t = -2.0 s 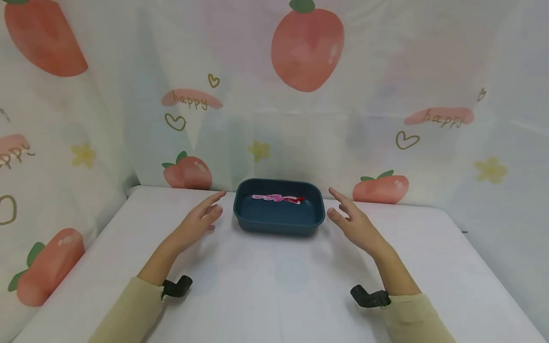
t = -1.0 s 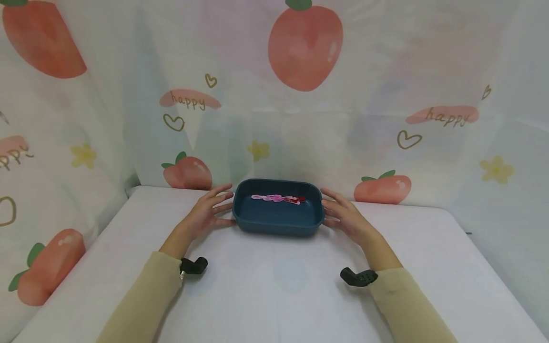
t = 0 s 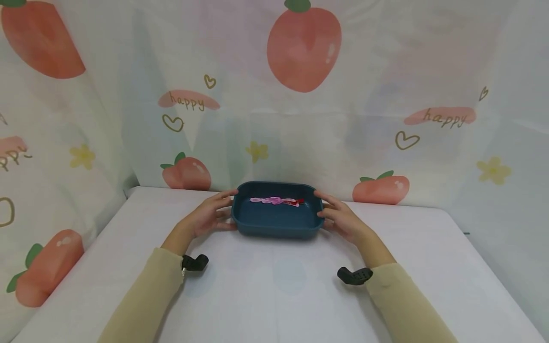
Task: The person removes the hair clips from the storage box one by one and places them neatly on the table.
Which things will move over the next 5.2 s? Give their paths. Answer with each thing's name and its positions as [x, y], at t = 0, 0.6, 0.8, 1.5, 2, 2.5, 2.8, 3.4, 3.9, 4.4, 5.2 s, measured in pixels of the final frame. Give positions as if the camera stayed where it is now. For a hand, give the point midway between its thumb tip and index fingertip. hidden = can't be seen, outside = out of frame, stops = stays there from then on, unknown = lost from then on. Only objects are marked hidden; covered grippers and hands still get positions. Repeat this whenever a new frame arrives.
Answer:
dark blue storage box: [278, 210] [279, 219] [278, 221] [278, 232] [277, 240] [278, 250] [277, 253] stops
left hand: [245, 195] [245, 208] [245, 210] [242, 221] [241, 230] [239, 239] stops
right hand: [327, 203] [328, 211] [329, 214] [330, 226] [331, 234] [332, 243] [332, 248] [333, 223] [292, 236] [291, 239] [291, 248]

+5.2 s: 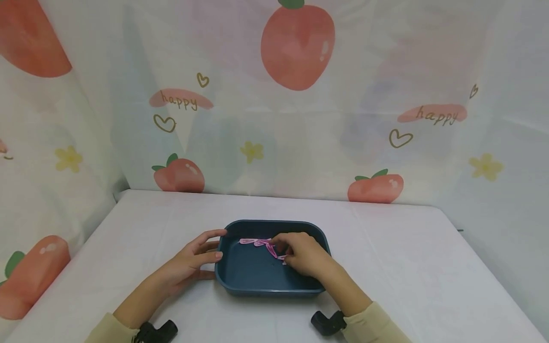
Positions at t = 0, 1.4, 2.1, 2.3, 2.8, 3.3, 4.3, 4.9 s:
pink hair clip: hidden [280, 243] [307, 223] [314, 219] [335, 216] [338, 220] [337, 231] [333, 233]
right hand: [288, 249] [286, 235] [311, 218] [319, 214] [340, 209] [344, 213] [342, 225] [340, 229]

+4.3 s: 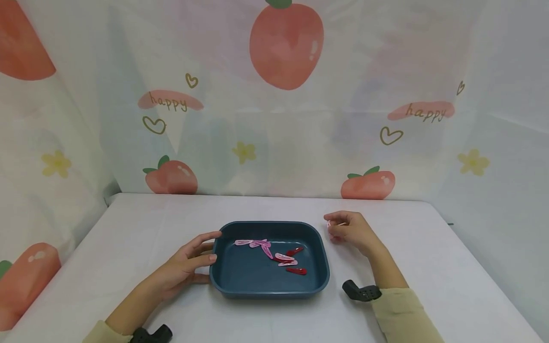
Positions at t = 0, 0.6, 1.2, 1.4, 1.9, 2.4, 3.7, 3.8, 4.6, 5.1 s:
right hand: [336, 222] [334, 227] [330, 212] [324, 211] [304, 219] [290, 232] [282, 254] [283, 255] [285, 254] [286, 252]

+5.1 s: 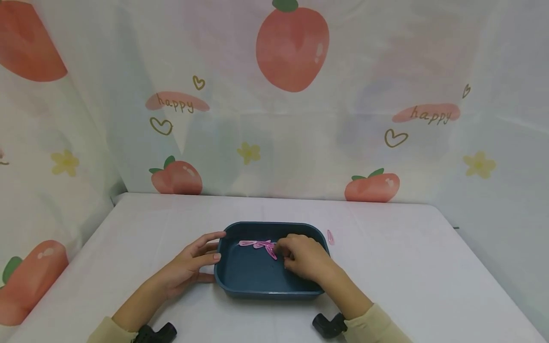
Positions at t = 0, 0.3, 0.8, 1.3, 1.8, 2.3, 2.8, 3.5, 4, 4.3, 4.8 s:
pink hair clip: hidden hidden [288, 245] [296, 239] [308, 224] [308, 217] [319, 215] [325, 217] [331, 215] [335, 215] [338, 219]
right hand: [290, 253] [289, 246] [293, 238] [302, 227] [313, 215] [315, 212] [323, 210] [330, 208] [336, 207] [340, 206] [345, 209]

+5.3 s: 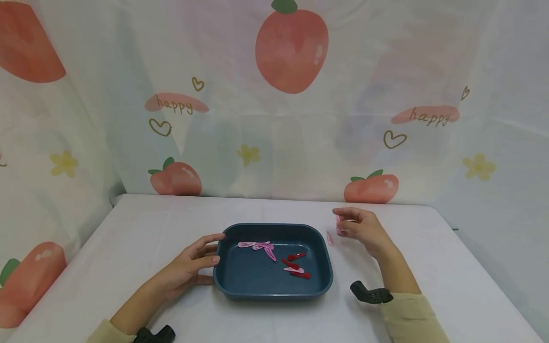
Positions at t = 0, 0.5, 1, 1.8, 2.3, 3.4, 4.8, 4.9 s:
pink hair clip: [339, 225] [336, 232] [335, 235] stops
right hand: [345, 216] [343, 224] [343, 229] [334, 218] [318, 220] [294, 237] [290, 258] [290, 258]

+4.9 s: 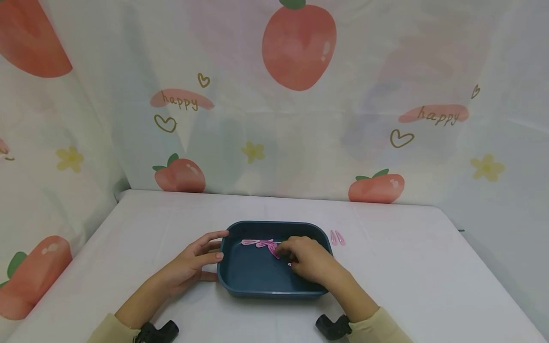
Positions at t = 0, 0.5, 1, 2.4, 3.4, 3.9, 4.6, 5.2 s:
red hair clip: hidden hidden [288, 252] [320, 220] [346, 220] [349, 228] [348, 235] [350, 236]
right hand: [294, 257] [292, 255] [290, 252] [327, 215] [352, 213] [356, 221] [354, 229] [354, 225]

